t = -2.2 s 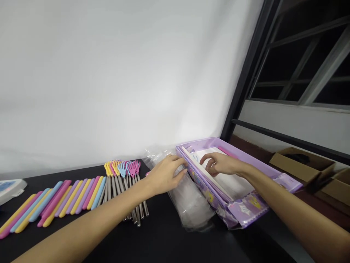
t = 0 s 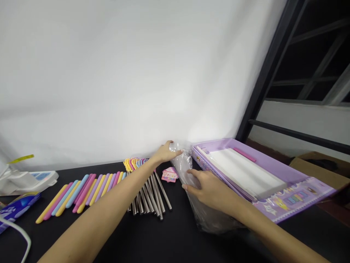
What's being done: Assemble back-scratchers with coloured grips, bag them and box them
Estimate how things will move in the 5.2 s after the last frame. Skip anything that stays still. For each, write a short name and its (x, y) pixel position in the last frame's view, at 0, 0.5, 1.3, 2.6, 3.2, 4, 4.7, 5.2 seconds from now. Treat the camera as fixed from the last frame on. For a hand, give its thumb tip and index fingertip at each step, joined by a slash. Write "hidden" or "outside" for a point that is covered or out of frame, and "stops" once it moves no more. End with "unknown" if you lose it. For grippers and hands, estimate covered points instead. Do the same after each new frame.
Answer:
stack of clear plastic bags: (200, 194) (201, 194) (187, 209) stops
telescopic metal back-scratcher with blue claw: hidden hidden (146, 187) (134, 181) (137, 160) (156, 153) stops
light blue grip: (121, 188) (121, 188) (121, 188) (107, 213) (110, 198) hidden hidden (123, 181)
left hand: (184, 151)/(174, 142) (178, 145)/(177, 146) (112, 174)/(113, 181) (109, 225)/(105, 217) (105, 201)/(121, 171) (129, 175)/(129, 190) (133, 177)/(134, 193) (134, 174)/(142, 174)
right hand: (186, 183)/(187, 174) (194, 160)/(189, 155) (148, 173)/(144, 172) (128, 164)/(131, 167) (138, 146)/(140, 148) (161, 141)/(166, 142) (157, 145)/(163, 145) (159, 145)/(163, 145)

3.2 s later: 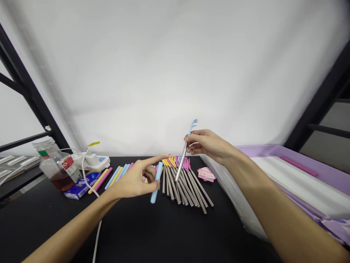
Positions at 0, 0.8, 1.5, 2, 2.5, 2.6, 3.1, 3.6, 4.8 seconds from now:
telescopic metal back-scratcher with blue claw: (184, 153) (202, 149) (202, 150) (204, 149) (200, 154) (198, 157) (196, 155) (196, 159) (197, 151)
light blue grip: (156, 183) hidden hidden (170, 171) (179, 168) (178, 171) (176, 165) (183, 167) (141, 167)
left hand: (158, 184)/(166, 161) (178, 165)/(175, 179) (182, 168)/(179, 182) (186, 164)/(187, 167) (184, 161)/(187, 174) (184, 160)/(188, 173) (181, 165)/(182, 170) (187, 162)/(185, 178) (171, 162)/(171, 158)
right hand: (185, 141)/(186, 143) (210, 138)/(212, 140) (209, 141)/(210, 142) (212, 141)/(211, 142) (206, 146)/(204, 147) (204, 147)/(202, 149) (207, 149)/(208, 149) (202, 153)/(202, 152) (226, 135)/(225, 141)

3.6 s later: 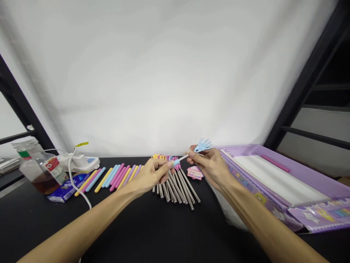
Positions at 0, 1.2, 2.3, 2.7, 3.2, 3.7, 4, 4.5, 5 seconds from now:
telescopic metal back-scratcher with blue claw: (184, 158) (185, 150) (186, 150) (183, 151) (178, 153) (160, 155) (161, 151) (172, 151) (183, 154)
light blue grip: (171, 165) (131, 167) (123, 163) (116, 165) (99, 168) (69, 170) (69, 162) (88, 160) (120, 164)
left hand: (175, 161)/(173, 176) (161, 161)/(161, 158) (159, 158)/(157, 157) (151, 158)/(149, 160) (158, 158)/(160, 156) (162, 157)/(163, 157) (157, 153)/(160, 153) (154, 156)/(151, 156) (158, 159)/(152, 159)
right hand: (189, 151)/(189, 151) (211, 135)/(210, 141) (199, 139)/(197, 147) (202, 139)/(200, 146) (209, 137)/(205, 143) (226, 134)/(222, 141) (239, 134)/(232, 137) (243, 136)/(236, 139) (238, 137)/(231, 141)

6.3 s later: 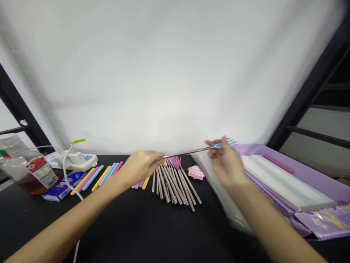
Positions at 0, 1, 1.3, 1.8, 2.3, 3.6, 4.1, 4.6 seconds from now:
telescopic metal back-scratcher with blue claw: (186, 153) (185, 147) (184, 155) (188, 160) (187, 158) (183, 160) (186, 167) (180, 151)
light blue grip: hidden (122, 151) (130, 161) (148, 185) hidden (161, 183) (164, 187) (177, 174)
left hand: (164, 160)/(164, 158) (151, 149)/(150, 150) (179, 159)/(174, 162) (189, 160)/(191, 177) (189, 157)/(184, 171) (192, 158)/(192, 158) (195, 167)/(196, 164) (184, 145)/(189, 149)
right hand: (225, 135)/(219, 143) (241, 137)/(234, 140) (214, 136)/(206, 143) (215, 135)/(208, 142) (214, 137)/(204, 144) (209, 154)/(207, 143) (229, 169)/(224, 165) (185, 165)/(179, 165)

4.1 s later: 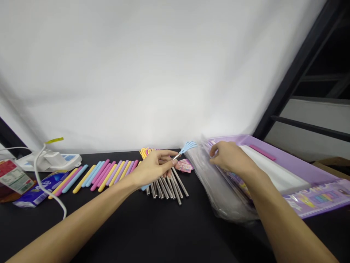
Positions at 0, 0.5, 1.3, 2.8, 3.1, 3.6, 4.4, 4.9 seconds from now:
telescopic metal back-scratcher with blue claw: (172, 161) (164, 145) (171, 139) (169, 144) (163, 144) (160, 143) (158, 145) (154, 145)
light blue grip: (149, 183) (161, 169) (196, 140) (189, 147) (183, 151) (178, 152) (175, 158) (169, 160)
clear plastic bag: hidden (175, 158) (159, 147) (165, 143) (160, 139) (157, 139) (145, 134) (144, 135)
left hand: (180, 160)/(183, 158) (168, 138)/(174, 142) (153, 142)/(140, 122) (158, 140)/(152, 133) (151, 131)/(140, 123) (151, 131)/(144, 124) (160, 139)/(161, 141) (159, 139)/(158, 138)
right hand: (216, 161)/(211, 157) (170, 159)/(164, 160) (193, 138)/(190, 141) (184, 144)/(184, 146) (179, 148)/(186, 151) (175, 151)/(184, 157) (172, 158)/(180, 164) (169, 159)/(176, 166)

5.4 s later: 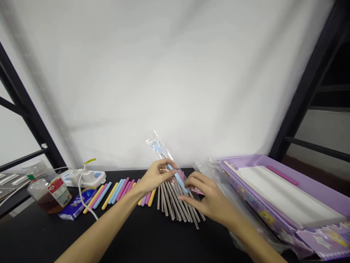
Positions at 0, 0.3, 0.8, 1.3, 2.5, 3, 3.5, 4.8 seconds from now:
telescopic metal back-scratcher with blue claw: (169, 167) (170, 166) (167, 167) (169, 172) (176, 203) (179, 225) (181, 224) (181, 226)
light blue grip: (179, 181) (174, 183) (174, 182) (175, 185) (186, 236) (181, 249) (182, 251) (184, 256)
clear plastic bag: (168, 164) (170, 167) (168, 172) (170, 175) (184, 221) (182, 228) (183, 227) (184, 231)
left hand: (180, 171)/(178, 171) (177, 173)/(175, 161) (174, 176)/(172, 164) (175, 179)/(174, 170) (170, 174)/(164, 154) (180, 187)/(173, 160) (182, 187)/(174, 164) (183, 193)/(179, 166)
right hand: (183, 195)/(187, 191) (182, 198)/(180, 188) (185, 195)/(181, 191) (184, 196)/(183, 197) (187, 196)/(188, 193) (180, 172)/(178, 163) (183, 173)/(181, 168) (203, 196)/(201, 184)

